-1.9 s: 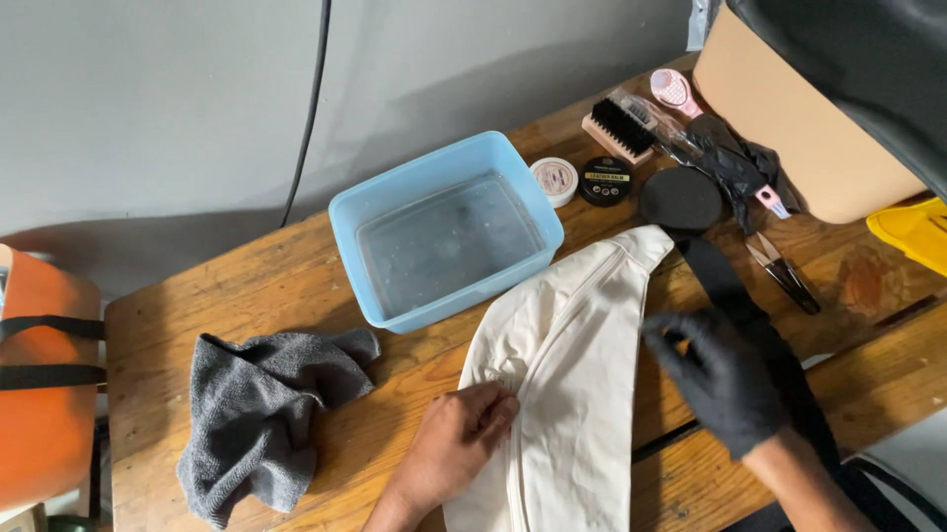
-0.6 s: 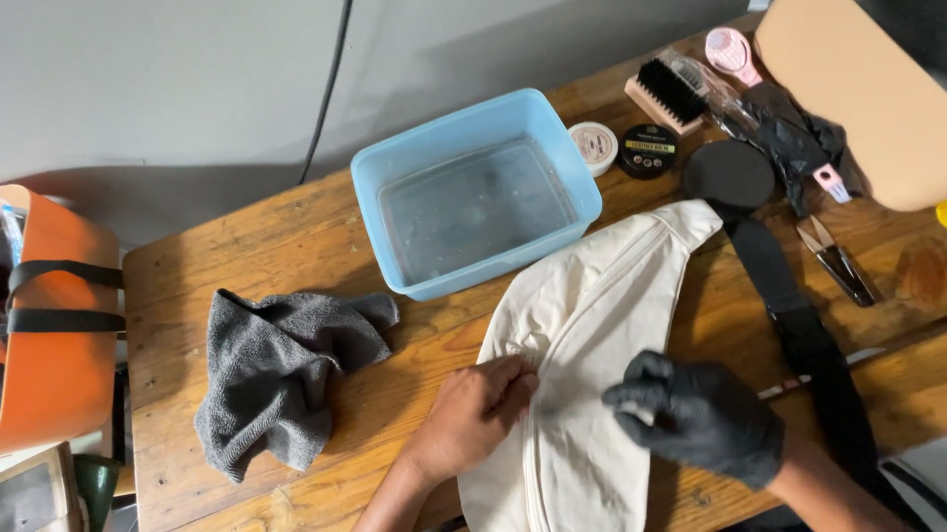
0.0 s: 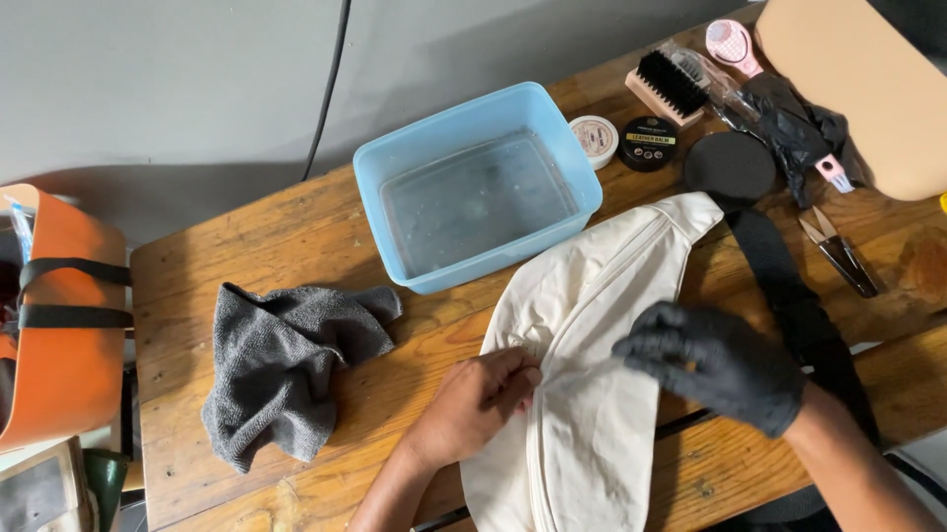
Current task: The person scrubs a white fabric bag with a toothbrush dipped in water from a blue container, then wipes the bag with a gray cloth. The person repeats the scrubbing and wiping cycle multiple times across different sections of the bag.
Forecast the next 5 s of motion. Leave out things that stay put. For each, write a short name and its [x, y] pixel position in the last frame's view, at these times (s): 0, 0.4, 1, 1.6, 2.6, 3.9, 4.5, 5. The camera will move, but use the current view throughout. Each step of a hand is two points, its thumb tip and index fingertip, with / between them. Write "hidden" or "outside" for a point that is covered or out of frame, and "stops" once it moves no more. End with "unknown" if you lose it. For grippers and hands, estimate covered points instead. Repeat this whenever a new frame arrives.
clear toothbrush with white bristles: [604, 364] [586, 332] [575, 325] [574, 299] [574, 314] [614, 296] [655, 268] [512, 150]
right hand: [630, 367]/[610, 353] [605, 326]/[592, 317] [594, 320]/[583, 313] [591, 282]/[582, 281] [588, 311]/[577, 306] [618, 294]/[612, 287] [663, 260]/[656, 258] [534, 163]/[520, 161]

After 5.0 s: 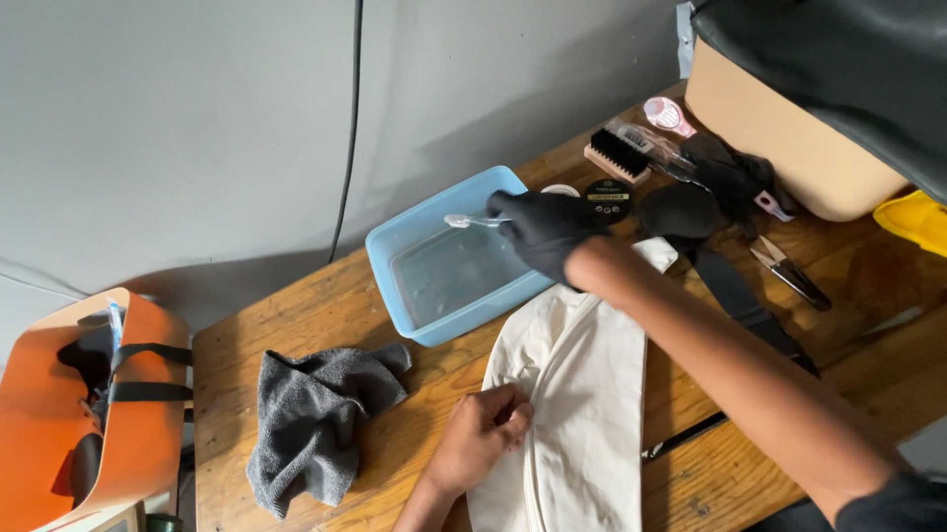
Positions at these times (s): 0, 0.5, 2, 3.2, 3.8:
clear toothbrush with white bristles: [490, 220] [489, 241] [598, 403] [608, 346] [629, 303]
right hand: [508, 228]/[498, 227] [509, 242]/[484, 239] [638, 416]/[617, 400] [634, 356]/[609, 340] [655, 309]/[633, 293]

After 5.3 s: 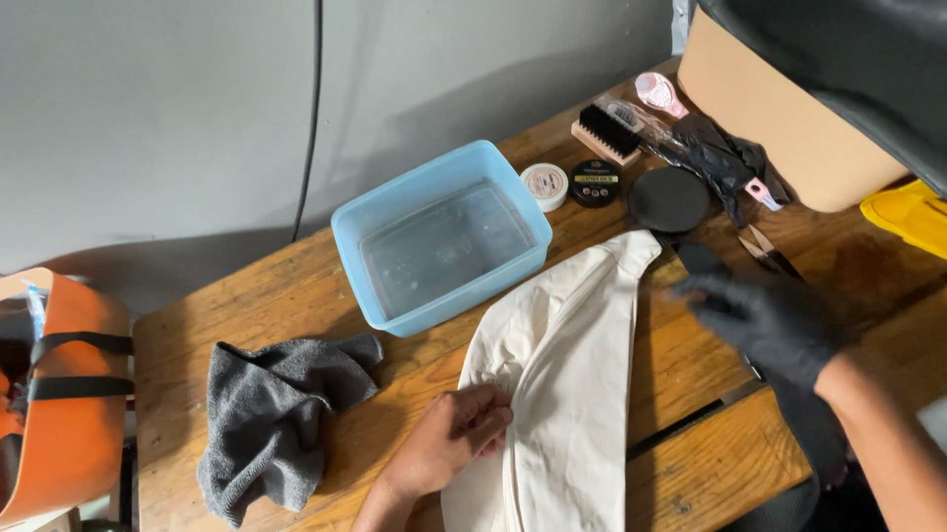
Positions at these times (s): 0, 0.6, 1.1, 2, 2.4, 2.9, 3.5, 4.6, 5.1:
clear toothbrush with white bristles: [666, 296] [654, 344] [662, 365] [561, 386] [567, 347] [611, 288] [594, 328] [420, 251] [475, 228]
left hand: [511, 416]/[502, 433] [508, 413]/[499, 430] [509, 413]/[502, 428] [510, 409]/[498, 430] [510, 411]/[493, 432] [509, 412]/[495, 428] [507, 410]/[495, 431] [519, 451]/[492, 447] [510, 435]/[487, 440]
right hand: [693, 315]/[673, 295] [683, 350]/[662, 339] [694, 363]/[670, 352] [583, 377]/[566, 368] [580, 346]/[568, 343] [622, 283]/[616, 274] [604, 322]/[595, 320] [437, 255]/[423, 247] [507, 236]/[489, 225]

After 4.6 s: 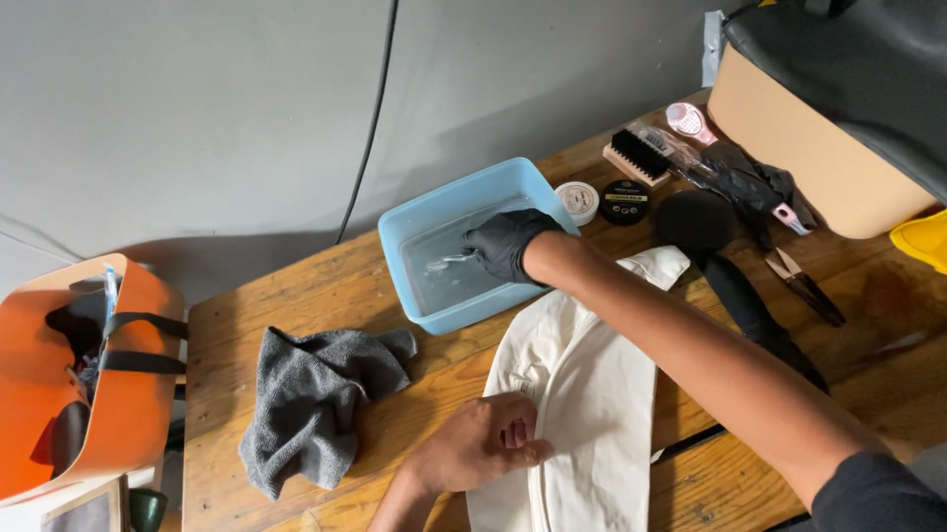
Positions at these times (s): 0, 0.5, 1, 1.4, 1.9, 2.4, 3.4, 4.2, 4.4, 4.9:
clear toothbrush with white bristles: [462, 257] [518, 237] [593, 243] [663, 398] [663, 475] [684, 431] [647, 485] [632, 415] [614, 454] [475, 231]
left hand: [552, 451]/[525, 446] [543, 435]/[521, 438] [550, 461]/[528, 469] [541, 454]/[515, 461] [541, 448]/[510, 455] [541, 448]/[510, 455] [539, 449]/[508, 454] [540, 448]/[509, 451] [539, 452]/[508, 453] [536, 454]/[512, 458]
right hand: [478, 261]/[464, 253] [548, 244]/[531, 234] [622, 263]/[619, 254] [686, 410]/[680, 410] [690, 489]/[673, 474] [706, 456]/[690, 431] [669, 504]/[656, 489] [656, 442]/[644, 426] [635, 458]/[621, 451] [492, 235]/[493, 235]

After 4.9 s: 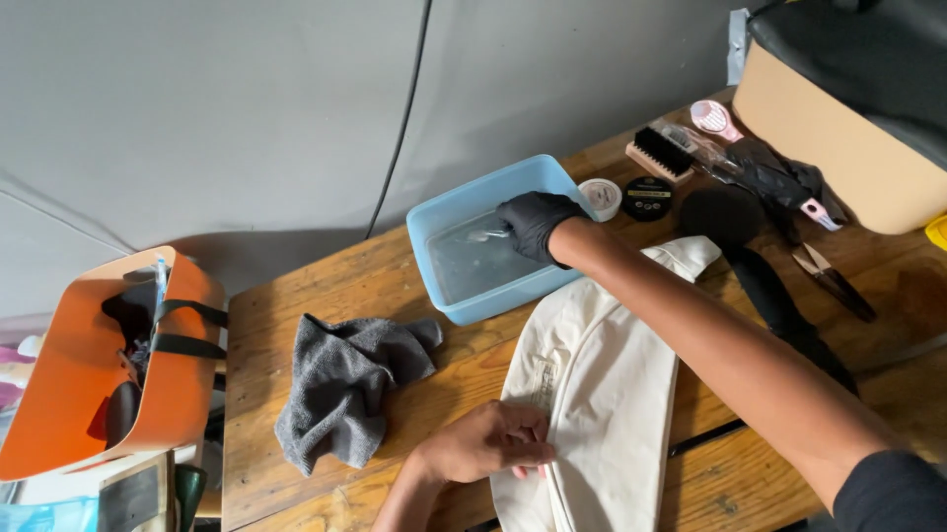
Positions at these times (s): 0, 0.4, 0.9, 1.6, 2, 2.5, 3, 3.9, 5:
clear toothbrush with white bristles: [497, 233] [524, 222] [595, 231] [628, 401] [604, 458] [614, 475] [611, 424] [636, 387] [664, 369]
right hand: [514, 238]/[514, 238] [518, 229]/[531, 220] [616, 240]/[622, 242] [635, 413]/[633, 389] [628, 455]/[621, 448] [632, 462]/[635, 468] [626, 434]/[624, 425] [649, 396]/[646, 391] [680, 385]/[676, 377]

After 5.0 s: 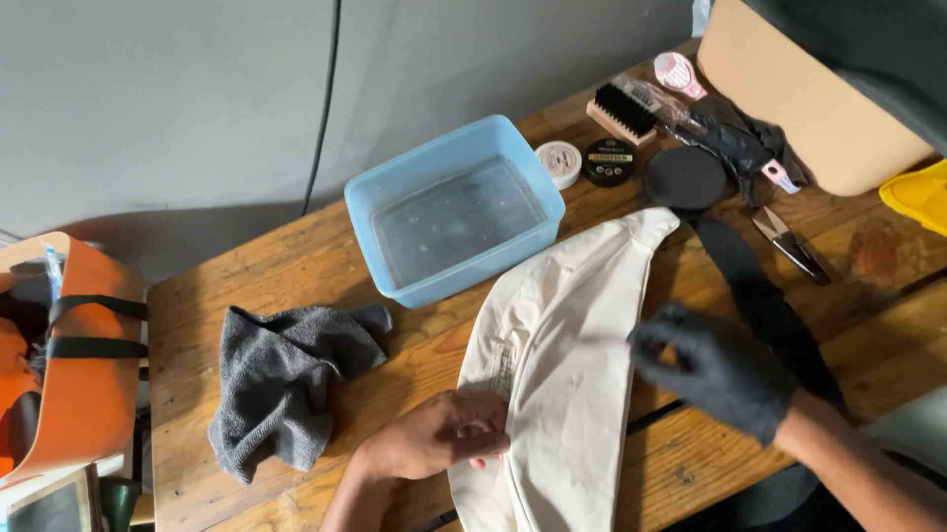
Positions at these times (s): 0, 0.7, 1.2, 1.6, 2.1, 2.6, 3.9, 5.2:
clear toothbrush with white bristles: [621, 344] [547, 391] [542, 447] [532, 383] [534, 445] [530, 457] [557, 378] [567, 462]
right hand: [637, 359]/[634, 352] [565, 388]/[553, 376] [544, 446]/[551, 427] [552, 374]/[542, 359] [536, 440]/[549, 415] [534, 458]/[546, 433] [566, 375]/[583, 356] [570, 443]/[578, 441]

